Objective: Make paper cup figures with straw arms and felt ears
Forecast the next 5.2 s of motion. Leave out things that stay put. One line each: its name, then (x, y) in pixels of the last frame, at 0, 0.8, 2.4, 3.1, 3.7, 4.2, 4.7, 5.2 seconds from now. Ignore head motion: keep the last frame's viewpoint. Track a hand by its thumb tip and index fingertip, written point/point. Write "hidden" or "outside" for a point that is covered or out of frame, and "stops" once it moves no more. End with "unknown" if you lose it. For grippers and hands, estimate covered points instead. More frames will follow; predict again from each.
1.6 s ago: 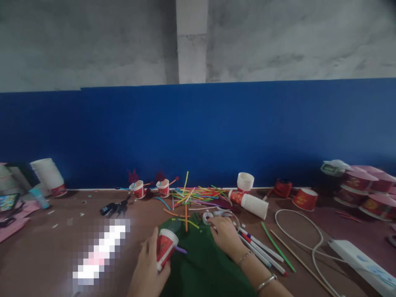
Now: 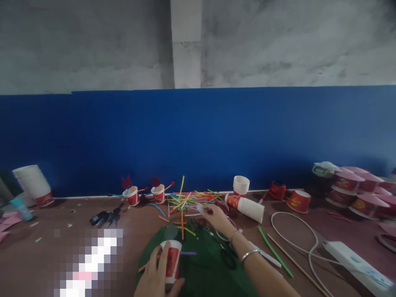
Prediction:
red paper cup with orange and purple straw arms: (171, 261) (165, 253) hidden (148, 239) (165, 253) (166, 247) stops
small roll of clear tape: (202, 210) (206, 222) stops
black scissors: (225, 251) (230, 249) (235, 250) stops
left hand: (174, 274)/(167, 245) (164, 260)/(152, 241) unknown
right hand: (202, 210)/(201, 211) (243, 259)/(234, 254) (195, 226)/(194, 219) (200, 221)/(196, 216) (211, 235)/(208, 228) (236, 221)/(234, 218) (232, 237)/(227, 237) (216, 253)/(209, 254)

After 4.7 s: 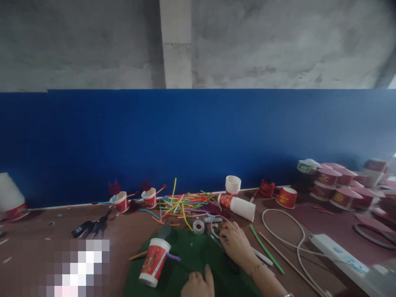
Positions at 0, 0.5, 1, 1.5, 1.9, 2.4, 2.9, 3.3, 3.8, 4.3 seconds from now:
small roll of clear tape: (199, 226) (199, 226) (199, 226) (199, 226) (199, 226) (199, 226) (197, 225) (194, 262) (211, 230) (208, 242)
left hand: (197, 284)/(205, 264) outside/(200, 273) outside/(194, 278) outside/(199, 279) (195, 266)/(201, 248) (187, 277)/(196, 261) outside/(206, 281) (180, 296)/(185, 257) outside/(193, 266) outside/(181, 265)
right hand: (225, 238)/(221, 239) (210, 257)/(203, 258) (206, 291)/(197, 283) (207, 245)/(203, 241) (210, 247)/(205, 242) (229, 235)/(224, 236) (200, 227)/(198, 226) (206, 273)/(200, 265) (211, 224)/(212, 216) (211, 236)/(209, 243)

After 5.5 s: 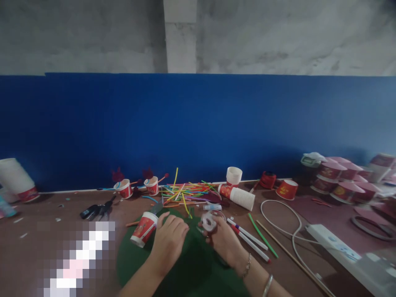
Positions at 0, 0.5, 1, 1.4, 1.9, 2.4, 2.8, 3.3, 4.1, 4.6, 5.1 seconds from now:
small roll of clear tape: (209, 222) (202, 259) (201, 257) (199, 255) (199, 254) (199, 253) (199, 252) (198, 251) (198, 253) (194, 255) (193, 253)
white marker with purple tip: (247, 234) (247, 234) hidden hidden hidden hidden (217, 205) (215, 237) (207, 237) (196, 238) (204, 250)
left hand: (184, 226)/(187, 231) (174, 253)/(188, 231) (199, 286)/(199, 239) (196, 267)/(197, 238) (198, 268)/(198, 243) (197, 267)/(200, 243) (198, 266)/(198, 244) (199, 262)/(200, 245) (198, 264)/(198, 246) (200, 266)/(198, 246) (200, 261)/(197, 250)
right hand: (210, 218)/(203, 220) (204, 274)/(197, 251) (231, 229)/(225, 228) (238, 225)/(237, 228) (234, 213)/(229, 214) (232, 215)/(229, 206) (216, 220)/(212, 216) (202, 236)/(209, 241) (198, 242)/(203, 247) (197, 243)/(197, 245) (195, 246)/(196, 251)

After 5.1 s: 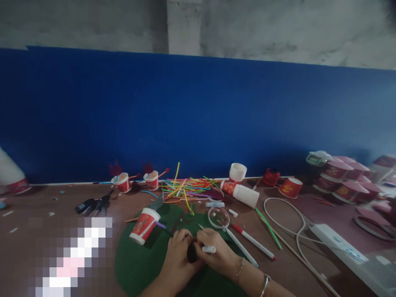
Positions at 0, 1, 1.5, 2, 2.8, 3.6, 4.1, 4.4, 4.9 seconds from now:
small roll of clear tape: (195, 251) (198, 252) (196, 240) (184, 233) stops
white marker with purple tip: (208, 249) (203, 234) (224, 226) (220, 241) stops
left hand: (203, 259)/(199, 248) (204, 263)/(197, 245) (194, 248)/(193, 235) (191, 259)/(193, 231) (192, 267)/(195, 239) stops
right hand: (198, 243)/(199, 249) (197, 240)/(199, 246) (211, 218)/(212, 231) (206, 233)/(213, 244) (205, 238)/(212, 246) stops

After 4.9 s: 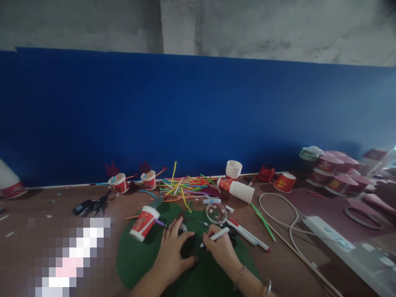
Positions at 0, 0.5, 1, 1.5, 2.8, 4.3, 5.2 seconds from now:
small roll of clear tape: (182, 230) (183, 232) (184, 234) (203, 253) (199, 232) (195, 206) (195, 203)
white marker with purple tip: (216, 236) (218, 233) (242, 214) (237, 211) (219, 214) (204, 195) (204, 195)
small white marker cap: (230, 209) (230, 209) hidden hidden (193, 217) hidden hidden
left hand: (189, 262)/(193, 235) (185, 250)/(185, 220) (184, 242)/(183, 220) (200, 267)/(206, 239) (192, 210)/(192, 229) (196, 213)/(198, 207) (214, 260)/(203, 237)
right hand: (204, 233)/(210, 241) (204, 231)/(211, 240) (236, 206)/(229, 209) (231, 213)/(229, 211) (224, 207)/(213, 209) (222, 211)/(218, 209) (232, 235)/(220, 222)

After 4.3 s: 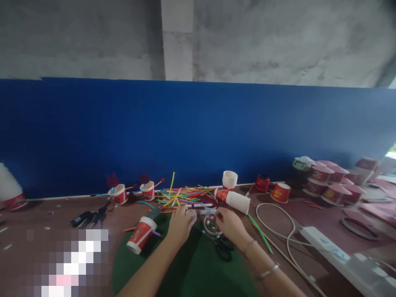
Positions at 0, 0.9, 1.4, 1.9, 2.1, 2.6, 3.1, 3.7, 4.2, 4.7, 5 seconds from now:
black scissors: (220, 244) (222, 238) (225, 238) (227, 238) (227, 237) (224, 238) (208, 236) (209, 219) (187, 233) (190, 228) (193, 228)
round green felt sheet: (201, 266) (201, 266) (201, 266) (201, 266) (207, 273) (218, 272) (191, 272) (173, 189) (182, 189) (184, 195) (196, 195)
left hand: (192, 224)/(195, 218) (210, 275)/(200, 250) (194, 242)/(195, 233) (206, 224)/(203, 235) (203, 223)/(201, 236) (198, 244)/(191, 243) (187, 234)/(179, 243) (162, 208)/(161, 210) (172, 205)/(171, 207) (182, 206)/(180, 209) (182, 206)/(179, 209)
right hand: (218, 221)/(214, 220) (228, 247)/(217, 233) (230, 247)/(220, 233) (230, 247)/(221, 233) (230, 246)/(222, 233) (228, 244)/(223, 232) (212, 246)/(207, 232) (210, 218)/(210, 213) (184, 241)/(183, 234) (185, 232)/(185, 227) (187, 234)/(188, 227)

